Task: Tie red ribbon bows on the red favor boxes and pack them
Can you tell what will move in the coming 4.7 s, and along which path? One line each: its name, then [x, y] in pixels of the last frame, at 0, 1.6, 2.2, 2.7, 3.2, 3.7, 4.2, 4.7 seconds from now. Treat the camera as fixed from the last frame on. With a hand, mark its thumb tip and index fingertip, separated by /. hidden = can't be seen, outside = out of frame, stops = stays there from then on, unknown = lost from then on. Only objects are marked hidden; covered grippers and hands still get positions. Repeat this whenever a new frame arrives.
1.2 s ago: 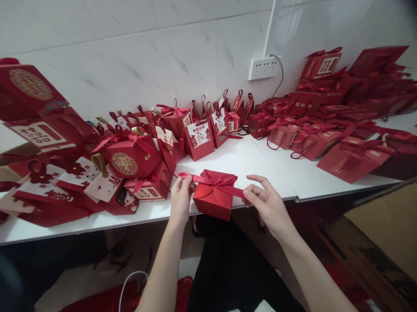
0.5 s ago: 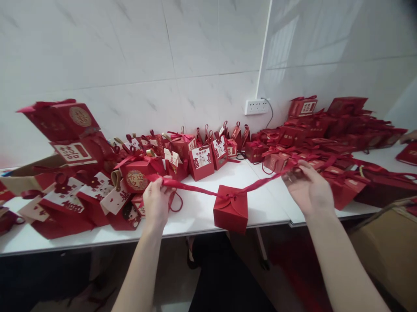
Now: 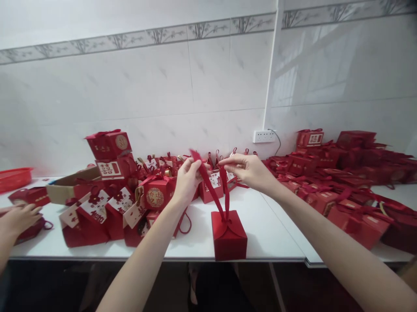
red square favor box with ribbon: [229, 235] [215, 226] [218, 236] [218, 234] [220, 232] [222, 231] [225, 235] [226, 235]
left hand: [203, 160]/[200, 163] [204, 215]/[202, 220] [202, 212]/[205, 218] [205, 220]/[197, 228] [203, 223]/[197, 231] [208, 223]/[202, 233] [209, 227]/[202, 235] [214, 222]/[207, 231]
right hand: [224, 166]/[218, 164] [220, 223]/[233, 228] [225, 216]/[230, 231] [228, 220]/[241, 234] [231, 220]/[244, 230] [233, 212]/[243, 223] [241, 224]/[255, 237] [224, 216]/[223, 224]

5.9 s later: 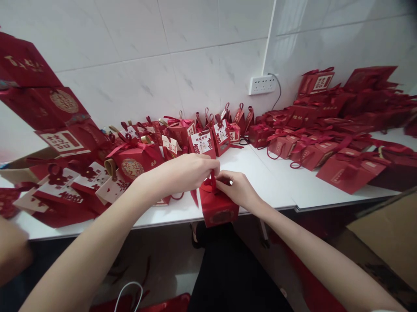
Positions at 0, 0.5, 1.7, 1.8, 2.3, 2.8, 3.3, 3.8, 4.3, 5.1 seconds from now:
left hand: [202, 176]/[213, 182] [203, 173]/[208, 171] [201, 173]/[204, 173] [201, 173]/[206, 173] [203, 172]/[211, 174] [209, 170]/[209, 171] [212, 186]/[211, 193] [209, 183]/[207, 194] [148, 165]/[134, 148] [135, 165]/[124, 158]

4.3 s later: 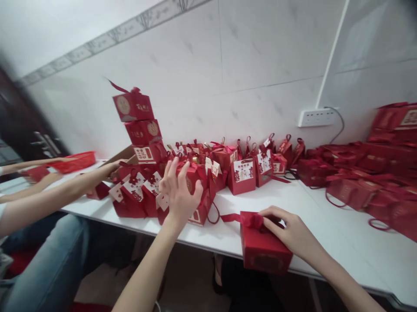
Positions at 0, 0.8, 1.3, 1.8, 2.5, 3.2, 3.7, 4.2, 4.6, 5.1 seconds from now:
left hand: [200, 182]/[193, 166] [188, 179]/[182, 171] [247, 221]/[251, 206] [254, 216]/[256, 203] [261, 225]/[261, 222] [243, 221]/[246, 219] [250, 222]/[242, 219] [261, 211]/[263, 217] [260, 203]/[256, 203] [259, 220]/[259, 220]

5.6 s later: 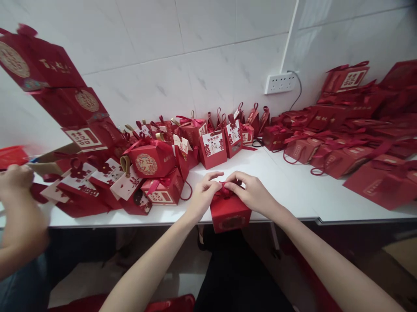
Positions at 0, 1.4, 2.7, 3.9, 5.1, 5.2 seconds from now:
red square favor box with ribbon: [229, 208] [231, 207] [232, 213] [232, 213] [233, 216] [234, 216]
left hand: [221, 183]/[226, 193] [220, 184]/[225, 190] [220, 201]/[223, 210] [218, 216]/[219, 219] [218, 203]/[217, 208] [218, 202]/[216, 209]
right hand: [227, 184]/[226, 189] [236, 191]/[233, 195] [239, 216]/[239, 211] [246, 210]/[250, 213] unknown

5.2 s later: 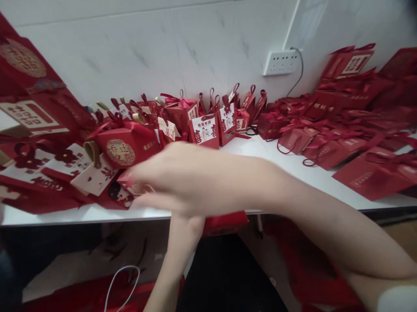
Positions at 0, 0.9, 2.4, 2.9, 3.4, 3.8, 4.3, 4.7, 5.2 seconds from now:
red square favor box with ribbon: [223, 214] [221, 207] [226, 255] [230, 198] [230, 199] [229, 190] [218, 188] [220, 186] [221, 183]
left hand: [206, 198]/[204, 206] [210, 198]/[218, 179] [210, 280]/[206, 242] [215, 201]/[209, 188] [223, 194]/[211, 196] [215, 189]/[213, 197] [202, 174]/[199, 181] [206, 173]/[204, 172] [204, 183]/[200, 201]
right hand: [142, 204]/[150, 211] [256, 187]/[267, 191] [235, 229]/[226, 222] [276, 194]/[256, 178] [235, 218]/[228, 239] [226, 197]/[241, 224] [251, 190]/[258, 195] [255, 187]/[244, 181] [239, 174]/[240, 176]

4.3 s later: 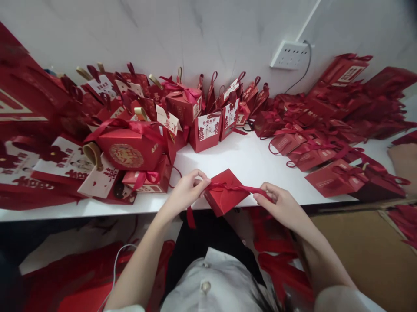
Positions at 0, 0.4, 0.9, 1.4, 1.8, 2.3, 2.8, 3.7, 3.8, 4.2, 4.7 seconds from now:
red square favor box with ribbon: [225, 192] [226, 190] [228, 188] [228, 191] [226, 193] [233, 195] [230, 188] [232, 188] [232, 189] stops
left hand: [212, 179]/[207, 184] [216, 179]/[212, 176] [214, 188]/[209, 203] [209, 191]/[201, 200] [210, 191]/[203, 201] [215, 192]/[209, 201] [219, 191]/[211, 199] [222, 193]/[214, 204] [221, 193]/[214, 203] [222, 193]/[218, 201] [232, 181]/[232, 181]
right hand: [252, 196]/[256, 199] [255, 193]/[246, 186] [244, 181]/[244, 182] [245, 181]/[250, 193] [250, 191]/[249, 200] [248, 166]/[248, 175] [254, 182]/[252, 179] [247, 187]/[248, 192] [240, 183]/[238, 186] [230, 182]/[226, 180] [229, 185]/[230, 183]

